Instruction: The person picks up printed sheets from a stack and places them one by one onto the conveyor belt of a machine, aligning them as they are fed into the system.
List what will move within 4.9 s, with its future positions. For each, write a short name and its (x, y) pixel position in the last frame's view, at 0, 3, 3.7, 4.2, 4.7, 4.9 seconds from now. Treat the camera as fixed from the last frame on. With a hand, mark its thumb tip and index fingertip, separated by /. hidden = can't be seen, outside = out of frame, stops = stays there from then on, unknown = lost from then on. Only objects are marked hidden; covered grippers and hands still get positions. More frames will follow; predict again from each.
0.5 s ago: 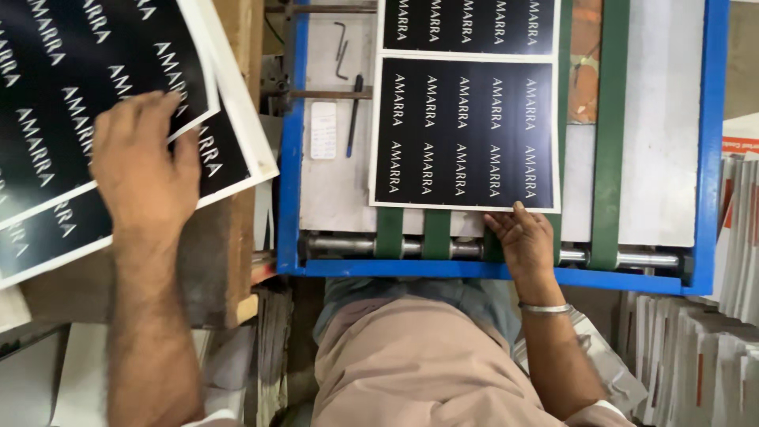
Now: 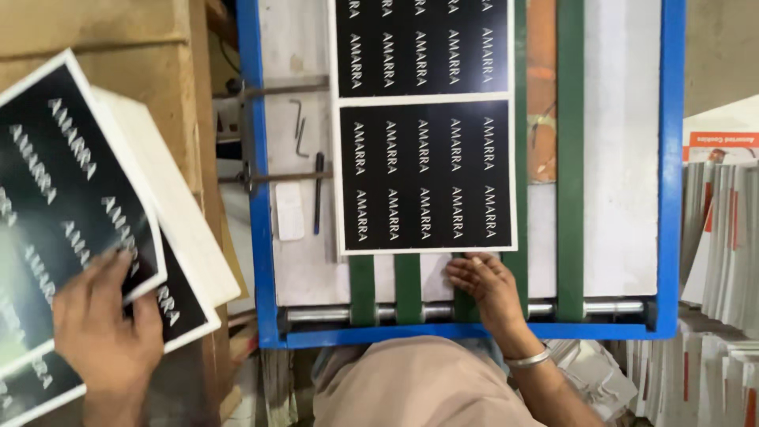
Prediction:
black AMARRA printed sheet: (425, 176) outside hidden hidden hidden hidden
black AMARRA printed sheet: (59, 202) (349, 35) (349, 35) (349, 35) (349, 35) hidden
black AMARRA printed sheet: hidden (46, 179) (386, 175) (386, 151) (383, 119) (379, 123)
left hand: (138, 288)/(123, 260) (215, 264)/(203, 244) (126, 394)/(41, 365) (110, 415)/(92, 398) (120, 425)/(101, 407) outside/(70, 415)
right hand: (477, 258)/(466, 255) (387, 185)/(366, 172) (464, 230)/(460, 233) (455, 219)/(452, 213) (449, 197)/(440, 194) (417, 223)/(413, 216)

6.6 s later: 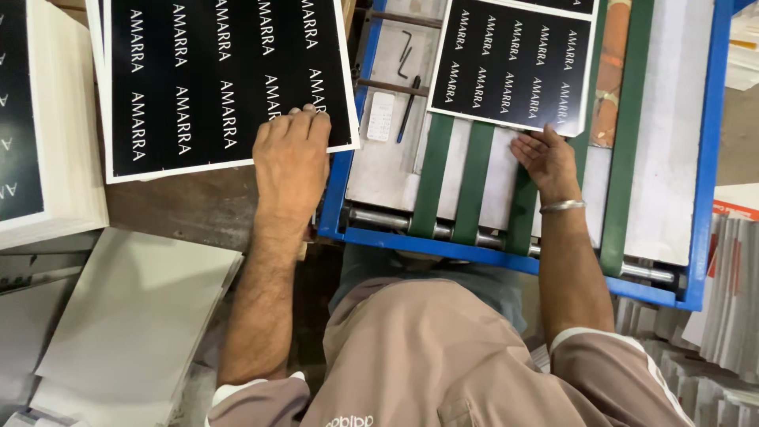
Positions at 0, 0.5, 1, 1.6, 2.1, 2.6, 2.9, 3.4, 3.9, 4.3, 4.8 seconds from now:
black AMARRA printed sheet: (516, 65) (516, 41) (516, 41) (516, 41) hidden hidden hidden hidden hidden hidden hidden
black AMARRA printed sheet: (225, 71) (326, 81) (504, 115) (516, 101) (530, 69) (530, 69) (530, 69) (530, 69) (530, 69) (530, 69) hidden
black AMARRA printed sheet: hidden (168, 85) (211, 78) (222, 78) (224, 79) (350, 112) (498, 97) (505, 149) (510, 115) (519, 42) (519, 42)
black AMARRA printed sheet: hidden hidden hidden hidden hidden (164, 88) (164, 88) (220, 83) (221, 81) (220, 87) (344, 109)
left hand: (319, 133)/(323, 115) (432, 165)/(432, 128) (301, 129)/(302, 100) (310, 131)/(312, 115) (304, 144)/(310, 113) (437, 192)/(433, 152) (335, 145)/(318, 106) (310, 137)/(311, 115) (309, 134)/(309, 116) (305, 150)/(312, 118) (438, 193)/(438, 153)
right hand: (550, 128)/(534, 132) (462, 151)/(448, 140) (571, 174)/(572, 180) (567, 165)/(559, 169) (566, 169)/(559, 167) (475, 163)/(466, 166) (565, 166)/(559, 166) (553, 218)/(551, 217) (555, 178)/(546, 177) (559, 187)/(555, 184) (476, 166)/(464, 159)

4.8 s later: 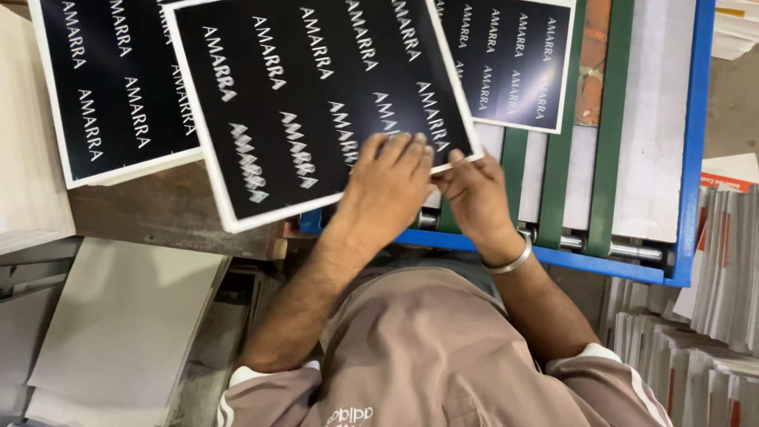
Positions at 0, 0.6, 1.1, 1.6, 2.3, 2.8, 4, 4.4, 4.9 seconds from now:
black AMARRA printed sheet: (320, 101) (505, 123) (484, 128) (488, 99) (497, 15) (497, 15) (497, 15) (497, 15) hidden
black AMARRA printed sheet: (116, 83) (181, 75) (192, 77) (191, 74) (239, 85) (424, 86) (489, 106) (489, 88) (489, 64)
black AMARRA printed sheet: hidden hidden hidden hidden (82, 102) (82, 102) (191, 76) (198, 76) (190, 70)
left hand: (422, 183)/(420, 141) (285, 122)/(289, 97) (292, 128)/(291, 106) (292, 127)/(290, 106) (344, 143)/(340, 112) (358, 166)/(334, 118) (281, 126)/(280, 100) (282, 137)/(280, 101) (273, 136)/(273, 99)
right hand: (460, 153)/(448, 147) (565, 188)/(565, 187) (546, 192)/(541, 195) (543, 159)/(531, 160) (468, 170)/(453, 157) (528, 156)/(529, 142) (543, 173)/(575, 160) (536, 181)/(546, 169) (476, 137)/(492, 115)

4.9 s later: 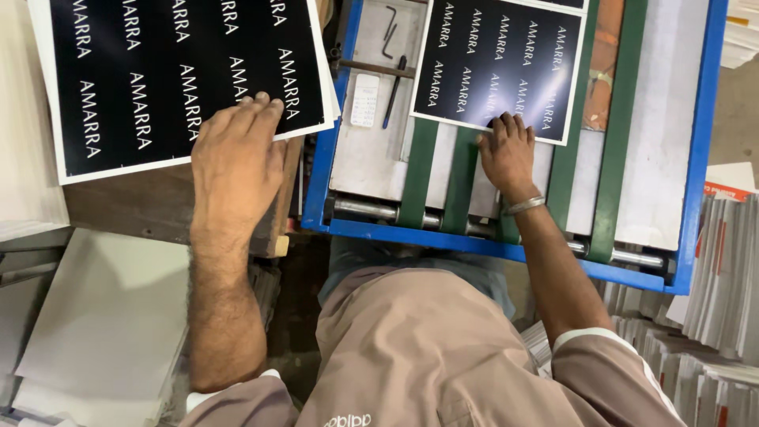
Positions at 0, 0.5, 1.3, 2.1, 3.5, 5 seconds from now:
black AMARRA printed sheet: (498, 65) (526, 29) (526, 29) (526, 29) hidden hidden
black AMARRA printed sheet: (190, 69) (328, 82) (492, 133) (495, 84) (510, 37) hidden
black AMARRA printed sheet: hidden (111, 88) (189, 75) (190, 75) (500, 141) (501, 51)
black AMARRA printed sheet: hidden hidden hidden hidden (186, 73) (252, 87)
left hand: (274, 137)/(275, 99) (424, 177)/(422, 131) (290, 123)/(291, 98) (301, 145)/(296, 110) (289, 120)/(284, 96) (359, 152)/(356, 116)
right hand: (480, 138)/(497, 116) (455, 152)/(441, 150) (548, 203)/(544, 205) (559, 158)/(549, 163) (553, 209)/(550, 207) (461, 179)/(447, 164)

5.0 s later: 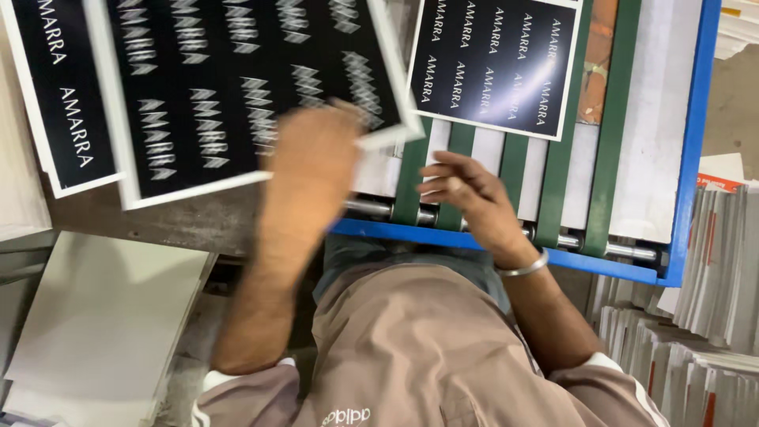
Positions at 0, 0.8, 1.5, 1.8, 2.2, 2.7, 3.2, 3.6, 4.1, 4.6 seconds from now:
black AMARRA printed sheet: (243, 83) (502, 130) (494, 103) (489, 86) (512, 18) stops
black AMARRA printed sheet: (62, 95) (167, 72) (179, 74) (177, 76) (173, 65) (328, 93) (502, 115) (486, 134) (491, 103) (513, 58)
black AMARRA printed sheet: hidden hidden hidden hidden hidden (103, 82) (161, 67) (175, 67) (174, 66) (185, 92)
left hand: (353, 150)/(350, 113) (271, 120)/(263, 95) (274, 131)/(271, 103) (276, 134)/(272, 103) (259, 125)/(256, 94) (411, 191)/(403, 146) (273, 117)/(271, 89) (278, 120)/(270, 91) (270, 115)/(268, 92) (311, 120)/(305, 78)
right hand: (457, 178)/(443, 162) (555, 203)/(552, 203) (538, 177)/(533, 175) (547, 166)/(532, 169) (515, 183)/(506, 178) (461, 154)/(449, 148) (551, 186)/(549, 186) (528, 211)/(524, 209) (536, 176)/(522, 176) (491, 177)/(480, 166)

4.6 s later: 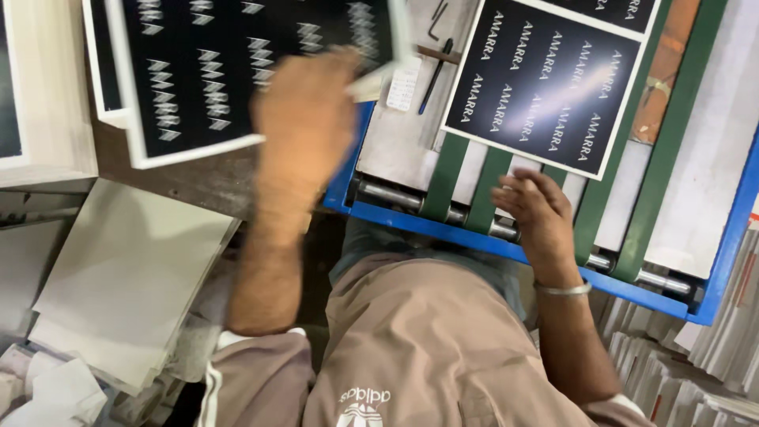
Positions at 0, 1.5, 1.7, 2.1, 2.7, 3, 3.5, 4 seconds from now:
black AMARRA printed sheet: (249, 57) (580, 163) (589, 153) (589, 101) stops
black AMARRA printed sheet: (107, 59) (237, 17) (236, 15) (239, 13) (236, 4) (351, 40) (536, 104) (533, 145)
black AMARRA printed sheet: hidden hidden hidden hidden hidden (132, 5) (215, 15) (231, 24)
left hand: (358, 103)/(359, 59) (328, 83)/(319, 58) (330, 81)/(318, 56) (335, 75)/(319, 52) (320, 79)/(313, 33) (419, 147)/(420, 97) (329, 93)/(298, 38) (310, 82)/(311, 61)
right hand: (528, 184)/(516, 172) (565, 219)/(559, 219) (563, 202)/(553, 201) (567, 203)/(555, 200) (522, 204)/(511, 192) (471, 157)/(455, 145) (581, 184)/(578, 180) (565, 227)/(562, 224)

